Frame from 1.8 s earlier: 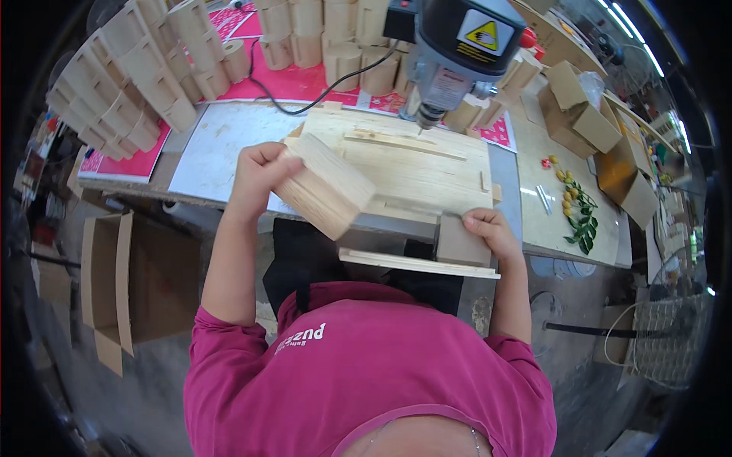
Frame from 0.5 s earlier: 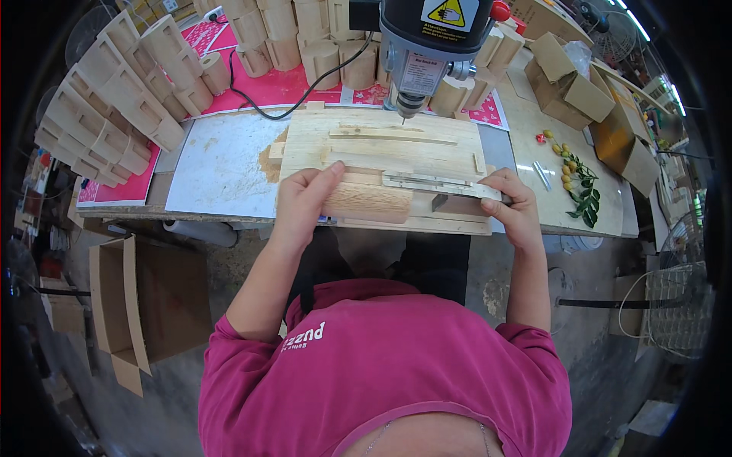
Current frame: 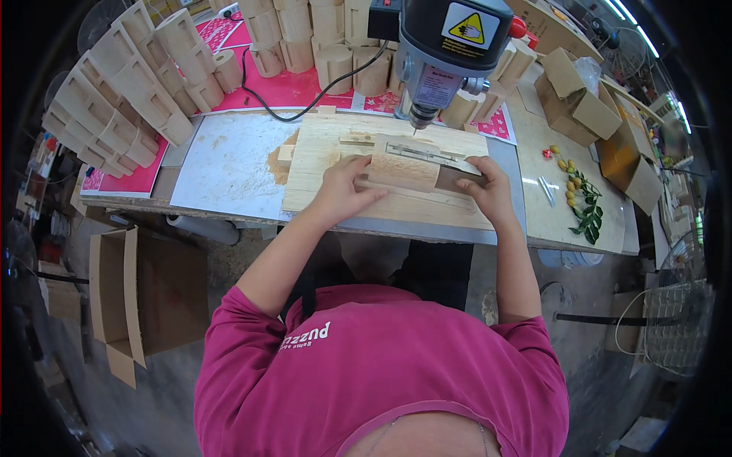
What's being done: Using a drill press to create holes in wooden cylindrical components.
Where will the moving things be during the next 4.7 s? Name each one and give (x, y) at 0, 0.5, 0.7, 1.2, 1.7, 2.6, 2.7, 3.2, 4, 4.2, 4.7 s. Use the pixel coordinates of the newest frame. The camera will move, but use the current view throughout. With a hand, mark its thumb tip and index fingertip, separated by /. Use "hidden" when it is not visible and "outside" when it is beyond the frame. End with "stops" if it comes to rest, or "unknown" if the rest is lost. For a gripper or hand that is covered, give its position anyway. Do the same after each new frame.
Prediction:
slotted wooden cylinder: (405, 165) (394, 150) (393, 150) (394, 149) (394, 149) (419, 152) (417, 152) (419, 151) (416, 151) (415, 154) (291, 182)
wooden drilling jig with metal guide: (440, 178) (430, 160) (428, 160) (429, 160) (430, 160) (453, 163) (452, 162) (452, 162) (450, 162) (449, 168) (427, 247)
drill press feed lever with red knob: (516, 29) (516, 29) (516, 29) (502, 65) (486, 104) (506, 58) (505, 64) (480, 118) (517, 31) stops
left hand: (382, 186)/(371, 160) (368, 183)/(359, 150) (366, 184)/(358, 155) (366, 182)/(363, 153) (365, 182)/(361, 152) (390, 183)/(386, 154) (389, 183)/(386, 155) (391, 182)/(382, 158) (388, 183)/(384, 152) (391, 180)/(382, 158) (261, 158)/(272, 164)
right hand: (458, 180)/(464, 161) (447, 163)/(454, 142) (456, 150)/(461, 130) (508, 8)/(507, 21) (487, 132)/(485, 124) (517, 11)/(513, 25) (523, 25)/(520, 39) (477, 144)/(473, 141) (495, 62)/(495, 59) (466, 169)/(471, 152) (450, 226)/(452, 230)

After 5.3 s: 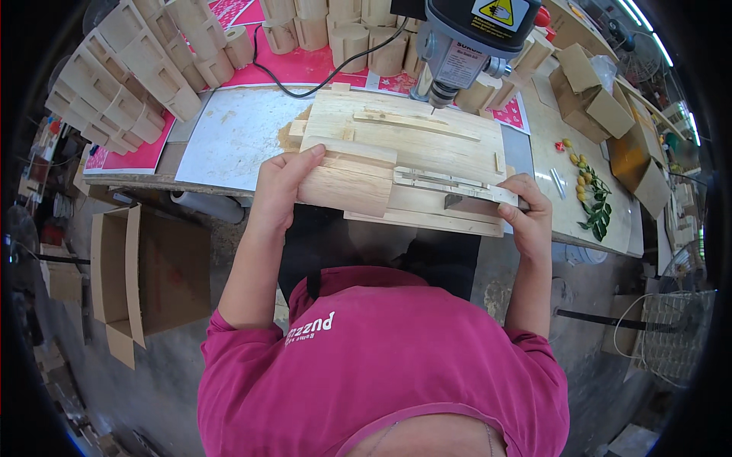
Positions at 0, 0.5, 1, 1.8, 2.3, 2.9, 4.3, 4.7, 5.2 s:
slotted wooden cylinder: (345, 178) (391, 196) (421, 152) (408, 131) (409, 131) (404, 131) (429, 135) stops
wooden drilling jig with metal guide: (451, 202) (443, 207) (456, 169) (443, 143) (444, 143) (439, 141) (462, 147) stops
drill press feed lever with red knob: (542, 18) (542, 18) (542, 18) (542, 18) (528, 42) (508, 85) (516, 83) (504, 97) (540, 13)
left hand: (317, 147)/(320, 164) (360, 165)/(360, 184) (397, 187)/(388, 142) (376, 162)/(373, 133) (377, 160)/(377, 131) (373, 161)/(372, 138) (397, 164)/(395, 134) (400, 162)/(393, 142) (398, 161)/(394, 134)
right hand: (494, 207)/(498, 190) (480, 210)/(483, 194) (476, 171)/(483, 157) (469, 136)/(479, 110) outside/(522, 1) (507, 118)/(507, 103) (518, 106)/(513, 105) (486, 127)/(488, 117) (534, 4)/(529, 7)

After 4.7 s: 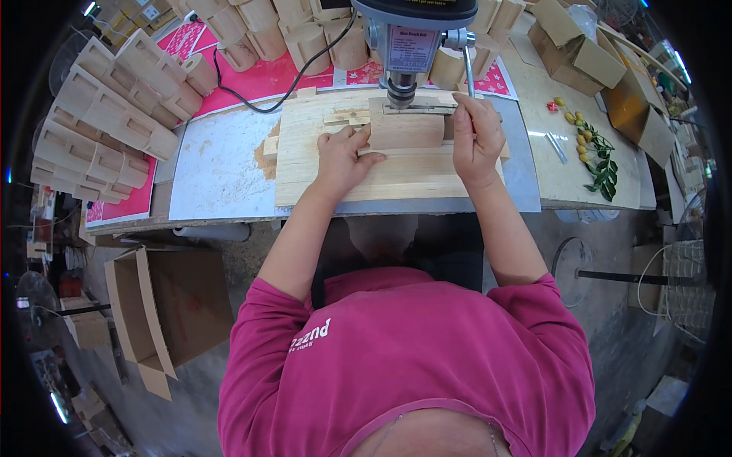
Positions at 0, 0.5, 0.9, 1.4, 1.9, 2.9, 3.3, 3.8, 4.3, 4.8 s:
slotted wooden cylinder: (407, 125) (408, 123) (410, 126) (284, 171) (226, 162) (174, 125) stops
slotted wooden cylinder: (308, 49) (308, 49) (308, 49) (308, 49) (308, 49) (308, 49) (309, 49) (260, 59) (283, 163) (327, 185)
wooden drilling jig with metal guide: (446, 129) (448, 128) (451, 134) (446, 202) (445, 203) (443, 209) (441, 209) (436, 213) (429, 223) (424, 177)
drill press feed lever with red knob: (469, 73) outside outside stops
left hand: (381, 158)/(371, 139) (380, 157)/(370, 130) (387, 160)/(377, 134) (253, 159)/(263, 158) (191, 160)/(203, 163) (203, 91)/(185, 87) (303, 66)/(283, 50) (252, 60)/(244, 56) (282, 138)/(286, 126) (342, 163)/(336, 154)
right hand: (461, 107)/(460, 96) outside (473, 133)/(474, 116) (472, 175)/(467, 177) (474, 177)/(471, 177) (467, 187)/(465, 184) (464, 189)/(462, 185) (458, 191)/(454, 186) (474, 206)/(471, 191) (466, 173)/(463, 160)

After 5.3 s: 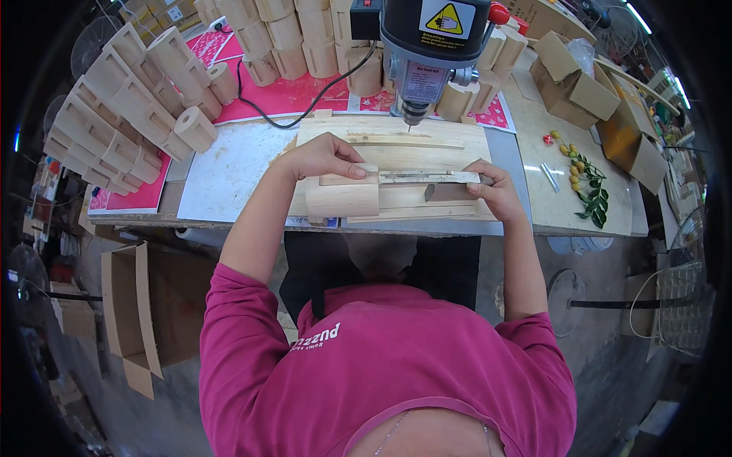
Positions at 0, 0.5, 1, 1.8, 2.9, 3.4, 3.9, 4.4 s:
slotted wooden cylinder: (342, 193) (349, 192) (386, 189) (404, 152) (385, 155) (368, 159) (347, 149) (372, 156)
wooden drilling jig with metal guide: (429, 193) (429, 195) (426, 195) (439, 161) (423, 159) (413, 159) (390, 160) (422, 153)
drill press feed lever with red knob: (491, 31) (491, 31) (491, 31) (491, 31) (486, 52) (478, 99) (486, 88) (464, 45)
left hand: (362, 176)/(362, 167) (359, 121)/(366, 136) (339, 109)/(370, 121) (384, 188)/(371, 152) (368, 186)/(358, 166) (360, 181)/(351, 169) (352, 176)/(352, 155) (377, 181)/(367, 169)
right hand: (466, 188)/(464, 176) (464, 190)/(463, 178) (448, 193)/(450, 178) (460, 160)/(466, 145) (486, 8)/(490, 14) (465, 136)/(467, 123) (462, 97)/(468, 100) (463, 3)/(457, 13)

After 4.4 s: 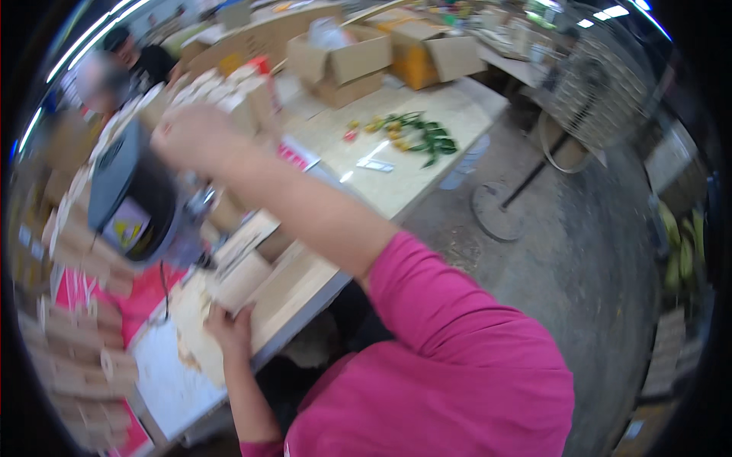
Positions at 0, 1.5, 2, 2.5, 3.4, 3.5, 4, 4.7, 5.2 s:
slotted wooden cylinder: (239, 280) (242, 272) (235, 270) (252, 307) (204, 369) (206, 362) (214, 337) (228, 345) (271, 319)
wooden drilling jig with metal guide: (264, 251) (269, 250) (265, 245) (285, 284) (323, 316) (327, 317) (323, 314) (289, 298) (298, 303)
drill press feed lever with red knob: (186, 177) (195, 158) (185, 145) stops
left hand: (253, 303)/(238, 300) (256, 301)/(242, 300) (249, 299)/(236, 300) (262, 337)/(247, 320) (161, 391)/(170, 365) (164, 385)/(175, 359) (183, 378)/(183, 354) (192, 377)/(197, 367) (245, 351)/(246, 342)
right hand: (168, 132)/(177, 138) (170, 123)/(186, 123) (273, 238)/(269, 219) (295, 270)/(289, 253) (316, 299)/(320, 289) (321, 295)/(322, 289) (324, 289)/(323, 283) (322, 278)/(307, 262) (312, 289)/(297, 277)

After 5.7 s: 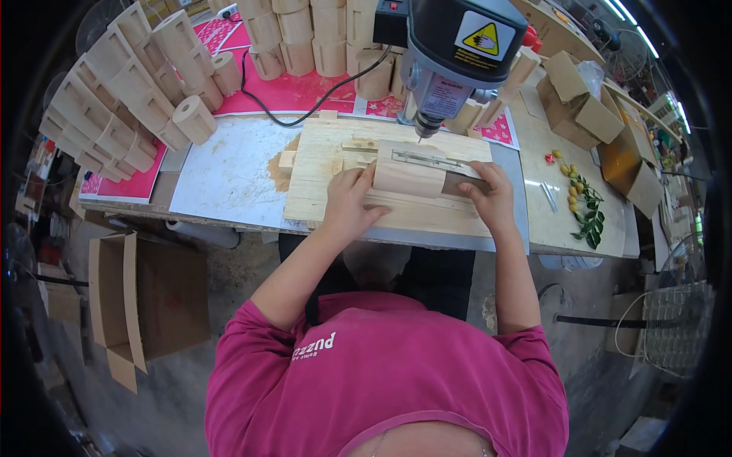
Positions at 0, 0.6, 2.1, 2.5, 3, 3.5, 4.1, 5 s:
slotted wooden cylinder: (409, 171) (394, 158) (392, 161) (415, 161) (417, 162) (415, 162) (418, 160) (299, 203)
wooden drilling jig with metal guide: (445, 185) (431, 169) (428, 170) (451, 170) (453, 171) (450, 170) (454, 170) (433, 237)
drill press feed lever with red knob: (528, 39) (528, 39) (498, 112) (509, 60) (496, 114) (514, 107) (525, 45) (525, 45)
left hand: (385, 209)/(374, 162) (366, 191)/(362, 160) (365, 190)/(361, 162) (388, 191)/(384, 160) (388, 190)/(384, 164) (387, 189)/(383, 168) (396, 187)/(388, 168) (262, 177)/(270, 186)
right hand: (463, 185)/(470, 164) (465, 155)/(471, 129) (499, 131)/(499, 130) (515, 10)/(514, 27) (496, 144)/(490, 143) (512, 107)/(514, 100) (479, 165)/(482, 154) (486, 236)/(487, 220)

